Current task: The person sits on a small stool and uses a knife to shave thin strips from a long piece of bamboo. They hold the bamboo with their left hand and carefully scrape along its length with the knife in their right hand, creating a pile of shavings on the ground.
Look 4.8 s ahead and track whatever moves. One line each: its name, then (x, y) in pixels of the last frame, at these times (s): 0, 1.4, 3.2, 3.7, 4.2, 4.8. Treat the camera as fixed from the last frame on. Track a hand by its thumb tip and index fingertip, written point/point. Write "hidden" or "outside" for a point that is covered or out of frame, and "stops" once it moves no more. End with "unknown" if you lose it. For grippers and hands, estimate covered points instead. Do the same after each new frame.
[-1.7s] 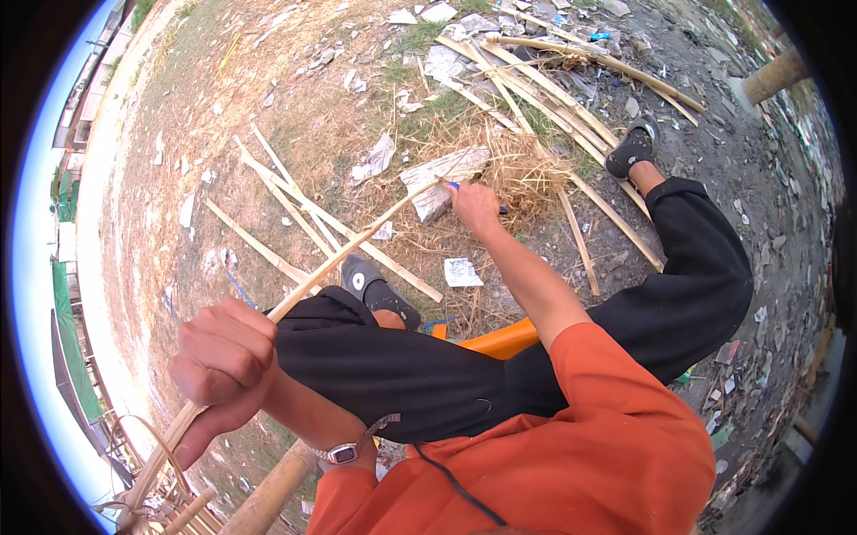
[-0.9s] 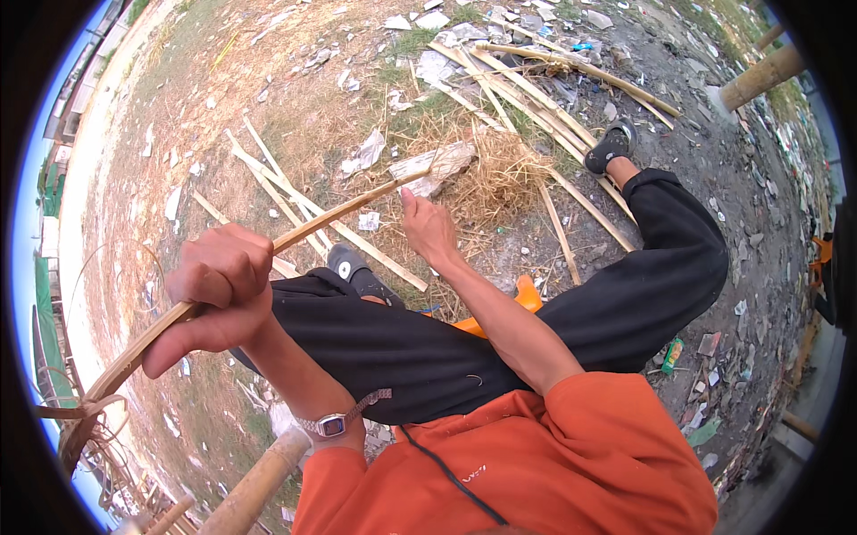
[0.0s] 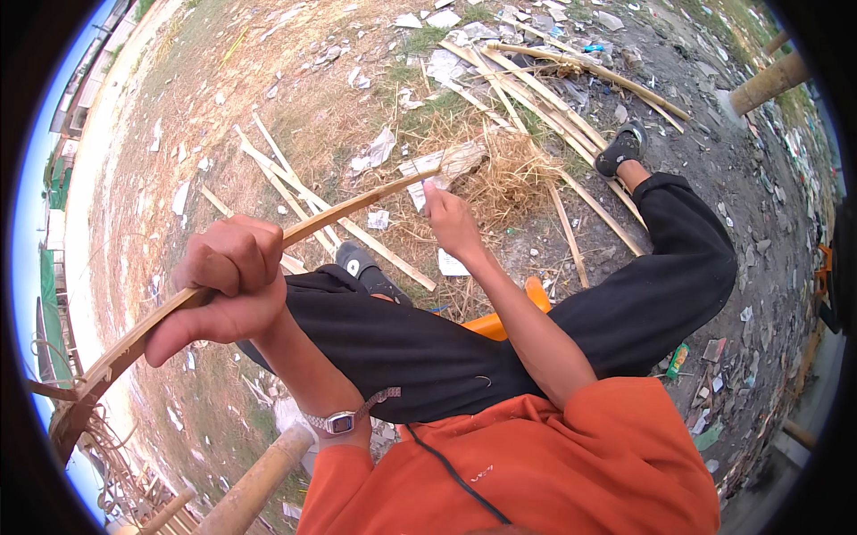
long bamboo strip: (297, 231) (290, 238) (303, 238) (285, 222) (275, 226) (275, 225)
blue-handled knife: (428, 186) (420, 195) (399, 191) (382, 199) (397, 201) (384, 201)
left hand: (151, 363)/(223, 288) (143, 359)/(215, 289) (174, 400)/(223, 312) (136, 309)/(205, 289) (130, 298)/(200, 287) (130, 288)/(198, 285)
right hand: (431, 186)/(432, 215) (424, 205)/(432, 222) (410, 188)/(424, 224) (392, 204)/(398, 226) (400, 201)/(408, 224) (389, 206)/(400, 227)

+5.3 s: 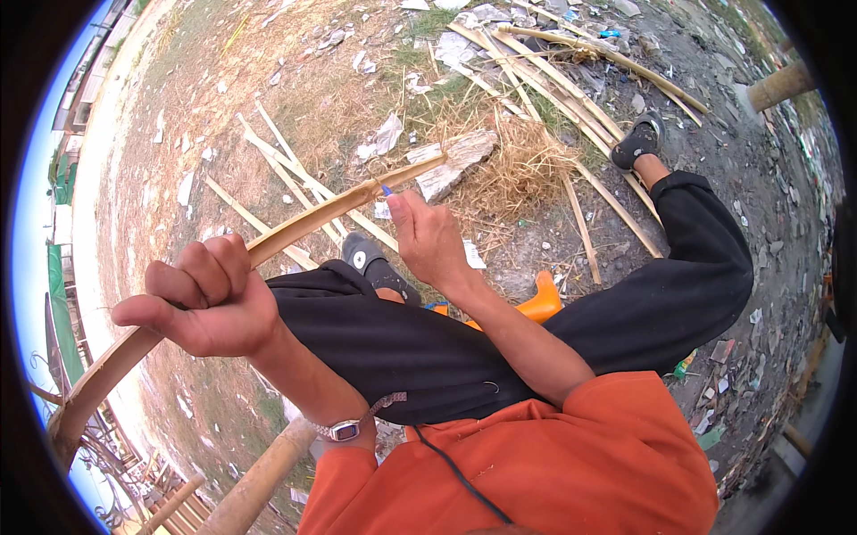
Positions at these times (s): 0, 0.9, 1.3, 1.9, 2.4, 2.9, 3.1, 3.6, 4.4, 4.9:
long bamboo strip: (268, 245) (293, 237) (281, 248) (278, 212) (288, 220) (292, 219) (303, 220) (304, 219) (298, 218) (292, 225)
blue-handled knife: (387, 191) (442, 177) (427, 176) (411, 183) (390, 194) (412, 193) (403, 194) (416, 183) (427, 182) (416, 184)
left hand: (119, 321)/(191, 306) (154, 387)/(215, 320) (151, 428)/(198, 324) (138, 345)/(197, 235) (139, 353)/(218, 282) (144, 359)/(218, 285) (148, 360)/(223, 282) (148, 360)/(224, 280) (145, 366)/(216, 285) (142, 366)/(213, 287)
right hand: (398, 199)/(405, 221) (447, 178)/(452, 204) (438, 176)/(443, 210) (413, 184)/(425, 224) (401, 197)/(411, 225) (414, 194)/(418, 221) (413, 191)/(419, 219) (423, 188)/(428, 212) (431, 180)/(433, 207) (426, 188)/(431, 210)

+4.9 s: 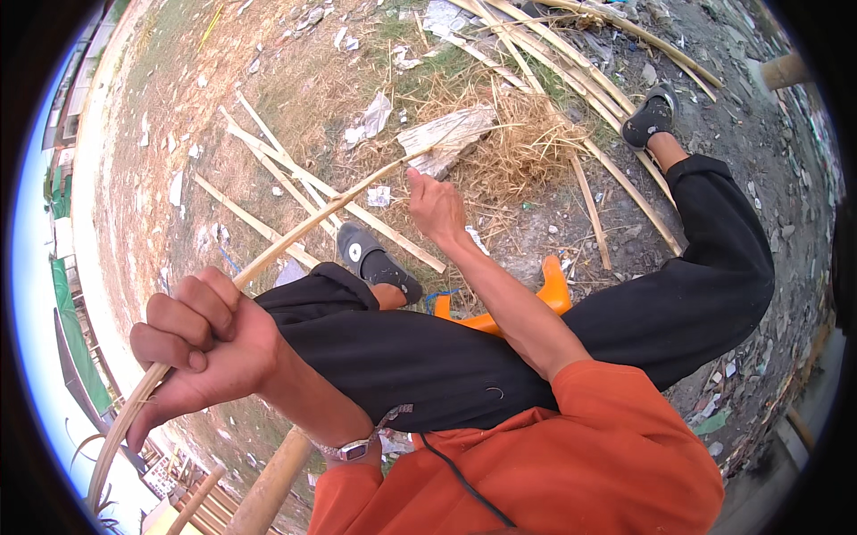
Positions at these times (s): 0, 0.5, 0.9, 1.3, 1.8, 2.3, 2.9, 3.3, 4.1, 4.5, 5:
long bamboo strip: (257, 265) (264, 258) (257, 267) (280, 249) (264, 253) (254, 268) (260, 266) (270, 274) (270, 281) (240, 263) (245, 271)
blue-handled knife: (410, 170) (432, 153) (427, 163) (454, 159) (434, 155) (436, 152) (406, 162) (431, 157) (447, 156) (431, 153) (403, 164)
left hand: (141, 440)/(186, 353) (135, 409)/(188, 321) (141, 417)/(190, 334) (150, 435)/(202, 332) (143, 432)/(189, 344) (136, 413)/(187, 319) (140, 407)/(188, 322) (150, 403)/(208, 317) (153, 424)/(209, 327) (136, 408)/(181, 328) (139, 418)/(183, 328)
right hand: (420, 175)/(427, 197) (432, 154)/(441, 168) (431, 175)/(440, 176) (451, 166)/(461, 170) (447, 174)/(448, 166) (442, 157)/(444, 162) (414, 182)/(421, 180) (434, 170)/(439, 166) (450, 168)/(451, 163) (431, 164)/(433, 176) (404, 183)/(414, 182)

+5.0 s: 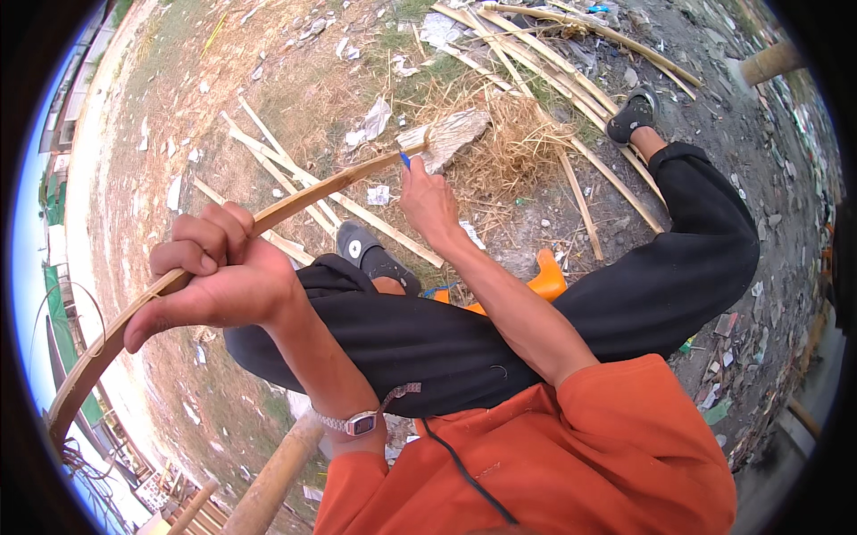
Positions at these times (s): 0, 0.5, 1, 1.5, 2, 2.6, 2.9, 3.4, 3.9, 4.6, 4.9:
long bamboo strip: (273, 214) (271, 222) (266, 232) (264, 218) (274, 218) (272, 214) (267, 218) (281, 225) (297, 219) (296, 216) (290, 215)
blue-handled knife: (404, 159) (406, 164) (411, 153) (418, 144) (428, 156) (436, 149) (422, 147) (416, 174) (414, 178) (421, 176) (420, 173)
left hand: (136, 361)/(201, 270) (135, 358)/(202, 274) (137, 344)/(205, 273) (133, 358)/(195, 273) (143, 372)/(205, 278) (135, 362)/(195, 279) (136, 362)/(194, 287) (145, 382)/(216, 298) (160, 399)/(236, 306) (162, 402)/(230, 306) (151, 392)/(216, 296)
right hand: (406, 176)/(415, 177) (410, 180)/(417, 178) (424, 167)/(425, 161) (424, 160)/(427, 158) (437, 168)/(439, 164) (436, 157)/(438, 163) (418, 159)/(424, 169) (420, 184)/(428, 185) (414, 192)/(423, 194) (422, 186)/(429, 188) (419, 182)/(426, 184)

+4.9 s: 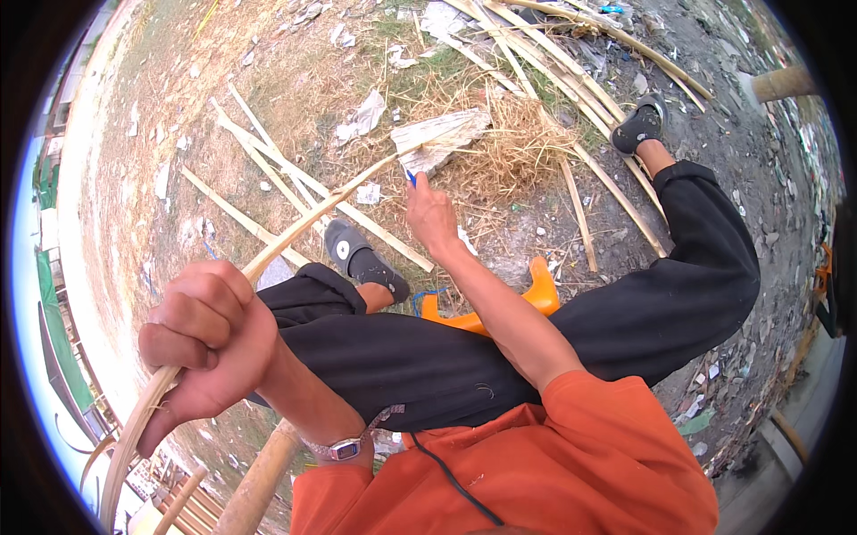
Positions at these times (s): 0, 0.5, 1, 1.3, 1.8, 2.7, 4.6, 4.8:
long bamboo strip: (264, 259) (265, 263) (264, 265) (270, 268) (274, 267) (283, 264) (276, 262) (240, 252)
blue-handled knife: (411, 177) (443, 187) (395, 174) (427, 186) (415, 175) (402, 180) (393, 177) (378, 167)
left hand: (149, 452)/(195, 356) (150, 452)/(198, 360) (159, 457)/(205, 364) (166, 467)/(215, 366) unknown
right hand: (410, 187)/(418, 188) (442, 190)/(450, 196) (406, 178)/(411, 205) (427, 187)/(427, 210) (418, 176)/(424, 200) (410, 179)/(417, 204) (402, 176)/(404, 197) (390, 172)/(397, 199)

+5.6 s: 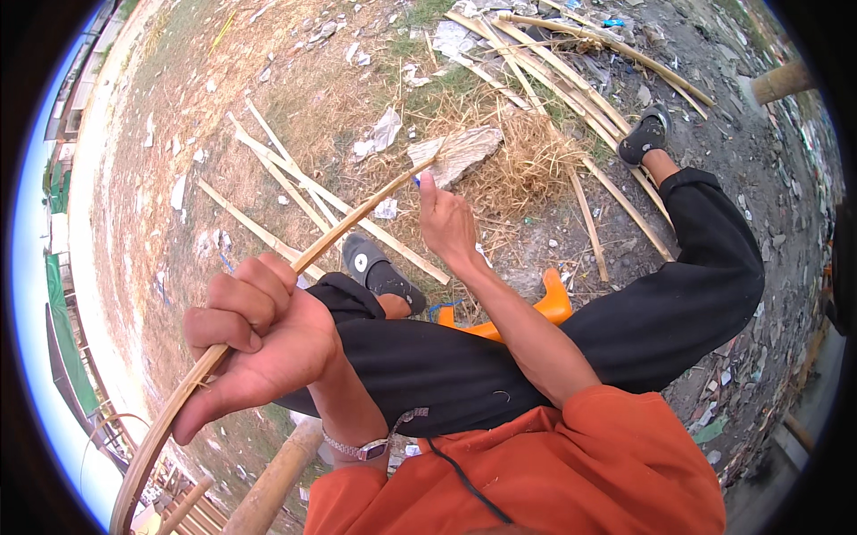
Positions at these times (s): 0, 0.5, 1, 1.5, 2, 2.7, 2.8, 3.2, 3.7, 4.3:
long bamboo strip: (307, 257) (312, 252) (321, 251) (330, 252) (325, 257) (309, 249) (299, 250) (306, 252) (290, 252) (311, 242)
blue-handled knife: (418, 179) (430, 176) (443, 184) (434, 177) (423, 186) (419, 180) (412, 179) (416, 185) (408, 176) (430, 176)
left hand: (185, 441)/(244, 341) (180, 442)/(243, 342) (188, 450)/(255, 346) (192, 456)/(270, 350) (183, 444)/(252, 345) (176, 425)/(237, 329) (167, 418)/(226, 328) (170, 427)/(231, 326) (163, 417)/(220, 321) (177, 432)/(233, 326)
right hand: (426, 180)/(427, 209) (436, 178)/(447, 210) (444, 177)/(456, 210) (438, 176)/(450, 209) (434, 183)/(437, 212) (427, 176)/(428, 205) (421, 177)/(424, 207) (426, 183)/(429, 207) (420, 177)/(421, 202) (435, 174)/(437, 194)

